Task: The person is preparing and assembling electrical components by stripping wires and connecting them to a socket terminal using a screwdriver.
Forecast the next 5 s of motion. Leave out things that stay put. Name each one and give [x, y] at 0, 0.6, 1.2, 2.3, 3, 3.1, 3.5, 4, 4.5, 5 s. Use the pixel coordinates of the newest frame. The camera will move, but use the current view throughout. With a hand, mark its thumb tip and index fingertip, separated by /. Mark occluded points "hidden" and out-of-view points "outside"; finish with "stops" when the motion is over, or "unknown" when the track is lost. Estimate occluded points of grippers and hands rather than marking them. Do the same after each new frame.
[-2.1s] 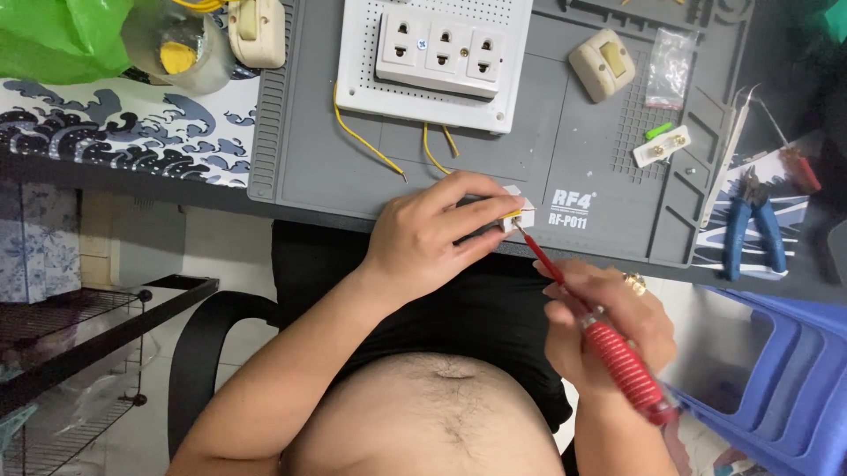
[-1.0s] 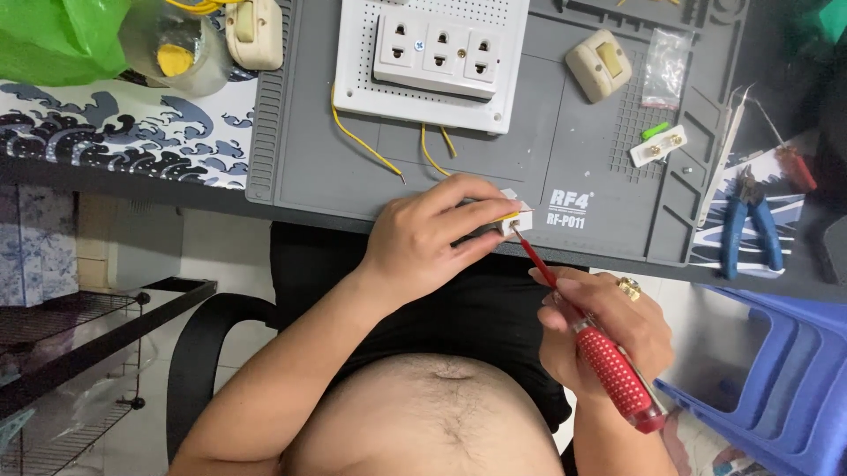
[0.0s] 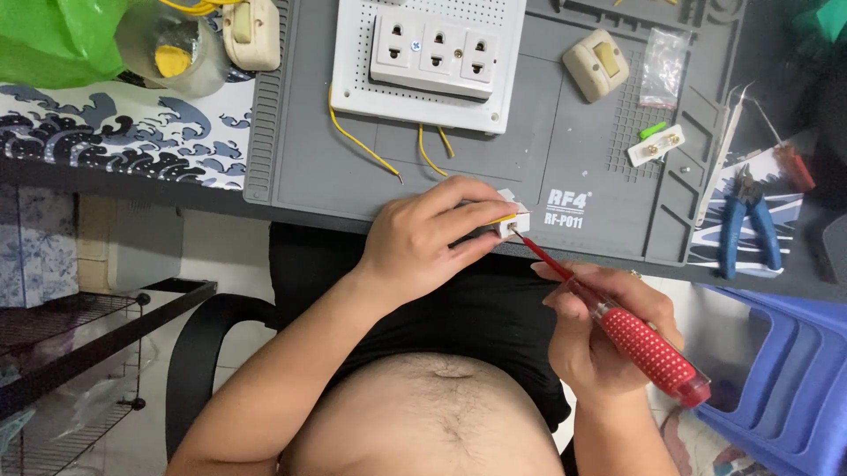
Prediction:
red-handled screwdriver: [613, 320] [558, 350] [601, 323] [623, 336] [609, 332] [608, 331] [771, 156] [766, 141] [756, 143] [756, 143]
metal tweezers: [720, 159] [720, 159] [720, 159] [720, 159] [720, 159] [720, 159] [720, 159] [736, 141] [730, 268] [599, 318]
short yellow wire: [498, 221] [497, 225] [493, 223] [483, 218] [491, 221] [490, 221] [480, 218] [475, 220] [478, 219] [482, 220]
right hand: [563, 294]/[582, 276] [519, 309]/[530, 297] [558, 307]/[573, 273] [583, 322]/[603, 295] [567, 313]/[577, 283] [567, 313]/[578, 285] [761, 188]/[756, 142] [724, 129]/[739, 144] [718, 271]/[700, 247] [554, 308]/[556, 272]

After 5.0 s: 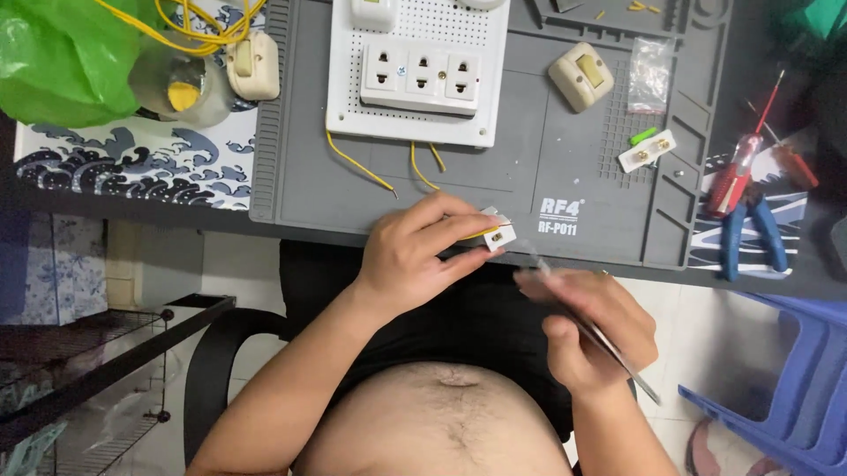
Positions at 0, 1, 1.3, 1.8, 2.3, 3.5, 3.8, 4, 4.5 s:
metal tweezers: [589, 327] [569, 321] [562, 325] [565, 325] [563, 329] [559, 332] [536, 333] [569, 326] [550, 338]
right hand: [544, 318]/[548, 283] [540, 287]/[536, 275] [527, 289]/[526, 285] [534, 288]/[535, 275] [535, 290]/[533, 281] [523, 290]/[519, 279] [531, 294]/[506, 286] [532, 283]/[528, 270] [520, 293]/[519, 287]

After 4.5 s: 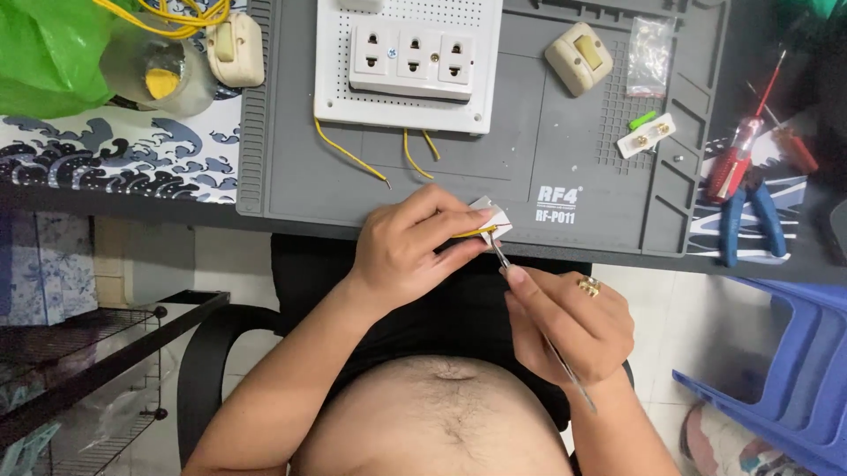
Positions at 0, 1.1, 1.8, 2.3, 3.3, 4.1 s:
metal tweezers: [544, 329] [674, 275] [606, 227] [605, 223] [601, 225] [597, 224]
white socket terminal block: [491, 221] [483, 221] [466, 230] [472, 230] [461, 239] [488, 212]
short yellow wire: [470, 233] [434, 215] [405, 204] [407, 206] [400, 206] [465, 211]
left hand: [486, 239]/[484, 220] [472, 234]/[471, 204] [450, 233]/[445, 189] [451, 238]/[451, 197] [446, 241]/[447, 196] [480, 225]/[486, 196]
right hand: [513, 284]/[513, 278] [665, 238]/[667, 229] [596, 210]/[602, 185] [593, 206]/[597, 185] [592, 209]/[592, 187] [582, 208]/[596, 186]

